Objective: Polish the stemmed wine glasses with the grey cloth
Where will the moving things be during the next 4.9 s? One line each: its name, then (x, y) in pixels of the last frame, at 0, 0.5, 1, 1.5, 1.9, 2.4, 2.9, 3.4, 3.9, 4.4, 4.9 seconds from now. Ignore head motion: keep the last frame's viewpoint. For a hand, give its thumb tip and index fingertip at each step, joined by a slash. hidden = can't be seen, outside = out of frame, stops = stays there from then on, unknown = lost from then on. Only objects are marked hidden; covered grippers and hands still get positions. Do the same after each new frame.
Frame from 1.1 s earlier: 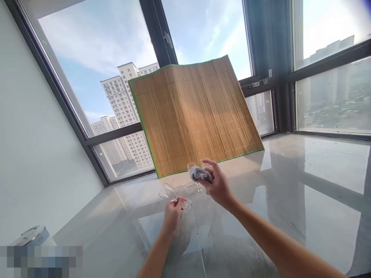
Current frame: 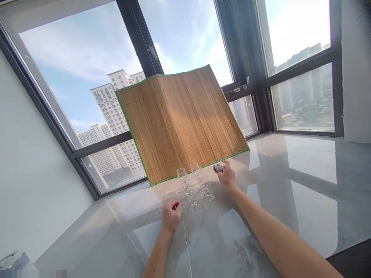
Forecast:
grey cloth: (219, 168) (216, 169) (217, 169) (215, 169) (211, 168) (214, 169) (214, 170) (215, 170) (215, 173) stops
clear stemmed wine glass: (189, 195) (188, 194) (153, 196) (147, 198) stops
clear stemmed wine glass: hidden hidden hidden (178, 196) (178, 193) (168, 200) (166, 202) (146, 201) stops
clear stemmed wine glass: (204, 186) (204, 186) (204, 186) (204, 186) (204, 186) (204, 186) (204, 186) (204, 186) (204, 186) (204, 186) (171, 215)
left hand: (182, 204)/(184, 208) (197, 220)/(197, 207) (167, 209)/(164, 203) (181, 205)/(180, 200) (195, 208)/(194, 198) (189, 211)/(184, 209) (183, 214)/(176, 206) (164, 210)/(155, 208) (174, 207)/(166, 205) (220, 212)/(217, 197) (187, 264)/(187, 233)
right hand: (221, 171)/(222, 162) (218, 172)/(219, 162) (218, 172)/(219, 162) (217, 172)/(218, 162) (213, 171)/(214, 161) (216, 171)/(217, 163) (216, 172)/(217, 163) (215, 173)/(217, 164) (215, 176)/(219, 167) stops

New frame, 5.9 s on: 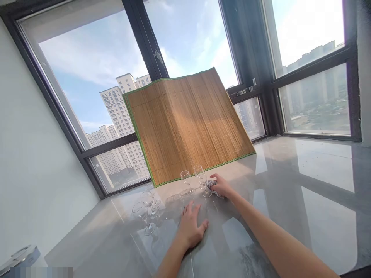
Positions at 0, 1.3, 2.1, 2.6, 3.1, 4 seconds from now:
grey cloth: (212, 184) (202, 193) (201, 194) (203, 189) stops
clear stemmed wine glass: (186, 180) (186, 180) (186, 180) (186, 186) (167, 199) (163, 202)
left hand: (206, 222)/(201, 205) (179, 206)/(176, 200) (194, 205)/(192, 195) (200, 205)/(197, 195) (182, 213)/(176, 207) (181, 218)/(172, 210)
right hand: (213, 189)/(211, 179) (205, 198)/(200, 188) (204, 197)/(199, 187) (207, 193)/(202, 183) (208, 191)/(205, 181) (207, 193)/(203, 175)

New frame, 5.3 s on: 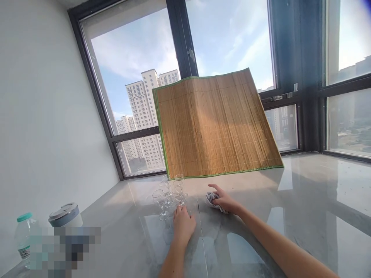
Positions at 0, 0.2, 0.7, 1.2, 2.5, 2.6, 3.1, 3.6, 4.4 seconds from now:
grey cloth: (213, 198) (214, 196) (219, 190) (219, 190) (208, 191) (207, 189) (205, 190) (207, 186) (211, 189)
clear stemmed wine glass: (180, 201) (180, 202) (180, 202) (180, 202) (201, 189) (199, 189) (194, 188) (200, 193) (202, 194)
left hand: (190, 216)/(188, 209) (190, 218)/(185, 209) (202, 216)/(201, 226) (181, 211)/(181, 216) (198, 199)/(199, 196) (196, 197)/(197, 196) (195, 196)/(196, 206) (193, 201)/(197, 202) (195, 201)/(199, 197)
right hand: (215, 203)/(208, 186) (216, 201)/(210, 185) (223, 194)/(221, 178) (223, 194)/(222, 179) (212, 195)/(211, 179) (209, 193)/(211, 177) (208, 194)/(206, 180) (213, 190)/(208, 176) (209, 189)/(210, 178)

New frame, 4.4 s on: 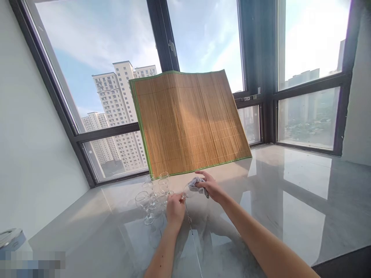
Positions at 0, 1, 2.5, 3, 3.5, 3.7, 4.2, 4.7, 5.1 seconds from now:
grey cloth: (197, 185) (193, 192) (200, 186) (201, 185) (203, 184) (203, 185) (201, 184) (192, 188) (191, 190)
clear stemmed wine glass: (144, 205) (144, 205) (144, 205) (144, 205) (144, 205) (144, 205) (143, 203) (184, 191) (182, 192)
clear stemmed wine glass: (189, 191) (182, 186) (199, 176) (201, 176) (202, 173) stops
left hand: (182, 199)/(186, 194) (186, 196)/(187, 200) (168, 194)/(169, 201) (167, 195)/(163, 197) (167, 197)/(163, 198) (167, 197)/(165, 198) (149, 201)/(134, 202) (182, 196)/(180, 188) (180, 200)/(178, 198)
right hand: (196, 184)/(196, 174) (192, 192)/(192, 181) (199, 186)/(205, 171) (200, 185)/(207, 172) (202, 185)/(209, 173) (203, 184)/(211, 174) (201, 183)/(209, 173) (193, 190)/(196, 174) (192, 192)/(192, 173)

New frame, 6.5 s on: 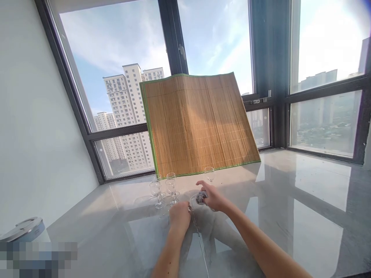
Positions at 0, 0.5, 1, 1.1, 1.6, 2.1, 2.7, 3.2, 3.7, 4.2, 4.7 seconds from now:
grey cloth: (201, 198) (203, 193) (199, 197) (199, 197) (205, 185) (197, 199) (196, 199) (197, 199) (207, 193) (212, 188) (214, 186)
clear stemmed wine glass: (195, 201) (196, 199) (194, 200) (194, 199) (197, 192) (183, 190) (186, 191) (194, 192) (204, 184) (210, 180) (212, 180)
left hand: (185, 210)/(188, 209) (200, 206)/(193, 194) (196, 207)/(194, 192) (195, 207)/(194, 191) (197, 198)/(198, 199) (190, 193)/(183, 189) (194, 195)/(189, 193) (194, 195)/(194, 190) (171, 194)/(171, 194) (175, 194)/(167, 193) (176, 196)/(172, 193)
right hand: (206, 199)/(197, 185) (204, 186)/(202, 179) (205, 197)/(201, 184) (205, 199)/(200, 186) (206, 184)/(207, 175) (200, 202)/(196, 189) (199, 203)/(194, 184) (199, 203)/(197, 186) (204, 196)/(209, 184) (211, 190)/(217, 178) (213, 188)/(219, 178)

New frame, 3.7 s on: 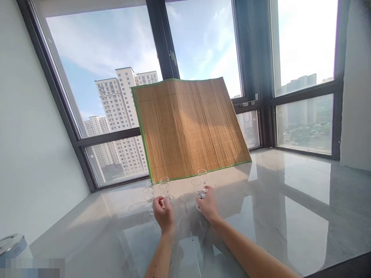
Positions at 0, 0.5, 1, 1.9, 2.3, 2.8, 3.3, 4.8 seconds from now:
grey cloth: (201, 196) (206, 191) (207, 189) (196, 195) (190, 200) (197, 192) (193, 199) (191, 196)
clear stemmed wine glass: (198, 188) (203, 183) (205, 183) stops
clear stemmed wine glass: (164, 194) (165, 194) (165, 194) (175, 193) (182, 201) (183, 197) (182, 201) (181, 203)
left hand: (165, 199)/(165, 199) (169, 199)/(161, 198) (170, 201)/(166, 198) (177, 200)/(177, 203) (177, 206)/(181, 205) (175, 203)/(178, 198) (172, 207)/(176, 200) (176, 212)/(180, 214)
right hand: (198, 200)/(203, 187) (205, 193)/(211, 181) (207, 190)/(212, 180) (197, 195)/(201, 180) (191, 202)/(189, 184) (199, 192)/(199, 180) (196, 205)/(191, 188) (195, 202)/(190, 188)

